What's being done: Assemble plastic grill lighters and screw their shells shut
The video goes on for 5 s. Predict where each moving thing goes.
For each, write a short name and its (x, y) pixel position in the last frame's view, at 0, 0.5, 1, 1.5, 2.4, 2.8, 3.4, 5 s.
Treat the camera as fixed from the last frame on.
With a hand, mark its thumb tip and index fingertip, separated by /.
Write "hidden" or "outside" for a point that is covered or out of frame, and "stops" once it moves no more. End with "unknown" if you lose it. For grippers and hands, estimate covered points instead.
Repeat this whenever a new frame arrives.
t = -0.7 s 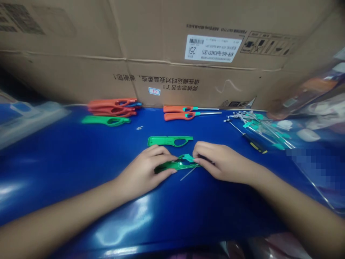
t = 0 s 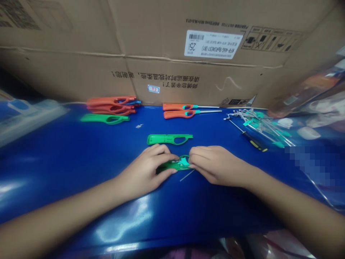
left hand: (176, 169)/(181, 161) (176, 169)/(181, 162) (175, 169)/(185, 161) (174, 170)/(186, 164) (173, 168)/(187, 162) (170, 170)/(184, 166) stops
right hand: (191, 166)/(194, 168) (191, 166)/(193, 169) (192, 165)/(192, 168) (191, 163)/(191, 164) (205, 156)/(189, 145) (212, 138)/(206, 137) (249, 121)/(248, 113) (240, 113)/(245, 117)

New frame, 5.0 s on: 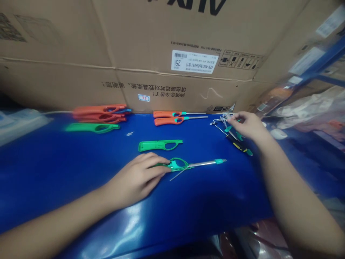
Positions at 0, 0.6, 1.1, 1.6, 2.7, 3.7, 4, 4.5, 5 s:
clear gas tank with metal valve: (229, 119) (164, 163) (162, 162) (155, 155) (161, 164) stops
left hand: (162, 173)/(173, 173) (169, 170)/(176, 155) (165, 168)/(170, 163) (158, 158)/(160, 160) (163, 163)/(167, 163) (165, 165)/(169, 164) stops
right hand: (222, 120)/(227, 123) (165, 172)/(166, 176) (178, 165)/(169, 155) (179, 177)/(175, 178) (175, 164)/(176, 166) stops

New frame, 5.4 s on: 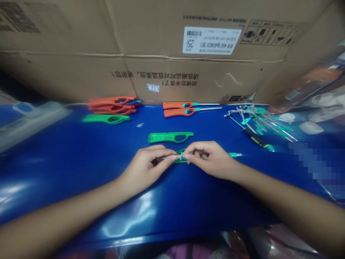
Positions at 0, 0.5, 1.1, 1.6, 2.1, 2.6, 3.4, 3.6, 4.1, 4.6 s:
left hand: (176, 158)/(180, 158) (177, 158)/(182, 158) (178, 160)/(182, 156) (178, 158)/(182, 155) (178, 157)/(181, 154) (178, 159)/(183, 154) (171, 165)/(177, 160) (170, 163)/(175, 158) (170, 161)/(175, 158) (169, 159)/(173, 157)
right hand: (185, 157)/(184, 160) (184, 156)/(185, 162) (184, 156)/(188, 163) (185, 156)/(183, 159) (186, 154)/(185, 157) (185, 155)/(184, 159) (191, 148)/(187, 152) (191, 149)/(186, 153) (190, 154)/(185, 154) (193, 156)/(188, 155)

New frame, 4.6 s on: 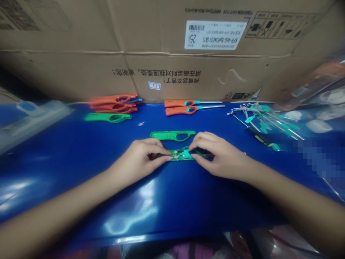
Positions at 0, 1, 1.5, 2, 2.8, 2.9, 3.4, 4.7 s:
left hand: (170, 158)/(174, 156) (171, 158)/(176, 157) (172, 160)/(176, 158) (171, 162)/(176, 157) (173, 160)/(176, 158) (173, 160)/(176, 158) (170, 157)/(174, 157) (169, 163)/(184, 160)
right hand: (195, 155)/(190, 154) (192, 169)/(177, 157) (191, 170)/(177, 159) (194, 156)/(180, 147) (193, 168)/(175, 159) (193, 168)/(175, 159) (193, 165)/(179, 154) (196, 159)/(183, 156)

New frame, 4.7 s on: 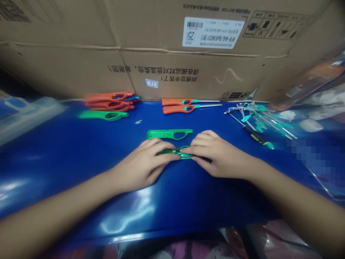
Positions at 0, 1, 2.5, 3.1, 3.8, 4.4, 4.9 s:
green lighter shell cover half: (170, 134) (170, 134) (169, 134) (174, 141) (173, 149) (173, 152) (173, 152)
left hand: (166, 161)/(182, 159) (167, 161)/(182, 159) (158, 140)/(163, 134) (161, 139)/(161, 144) (166, 157)/(170, 145) (165, 159)/(169, 151) (165, 161)/(167, 151)
right hand: (193, 157)/(181, 155) (197, 154)/(195, 158) (197, 153)/(198, 155) (193, 144)/(185, 133) (186, 156)/(182, 143) (186, 158)/(183, 147) (185, 159)/(183, 148)

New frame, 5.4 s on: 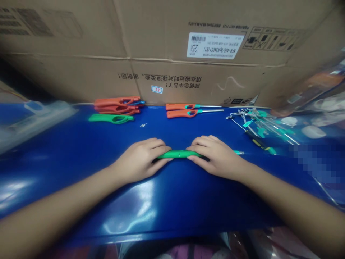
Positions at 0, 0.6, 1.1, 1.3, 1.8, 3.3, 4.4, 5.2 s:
green lighter shell half with metal tube: (177, 156) (179, 158) (179, 160) (177, 150) (177, 150) (175, 156) (167, 141) (171, 149)
green lighter shell cover half: (177, 153) (179, 155) (179, 157) (177, 147) (177, 147) (175, 154) (167, 138) (171, 146)
teal nozzle collar: (237, 153) (240, 152) (238, 149) hidden hidden hidden (213, 132) (196, 144)
left hand: (169, 159)/(174, 153) (171, 161)/(175, 156) (176, 164)/(178, 163) (171, 156)/(172, 154) (172, 147)/(166, 157) (172, 162)/(179, 154) (163, 145)/(168, 137) (170, 155)/(172, 151)
right hand: (189, 159)/(186, 154) (190, 161)/(187, 153) (188, 162)/(189, 158) (193, 151)/(191, 146) (194, 149)/(189, 143) (191, 157)/(191, 153) (212, 133)/(210, 132) (197, 148)/(193, 144)

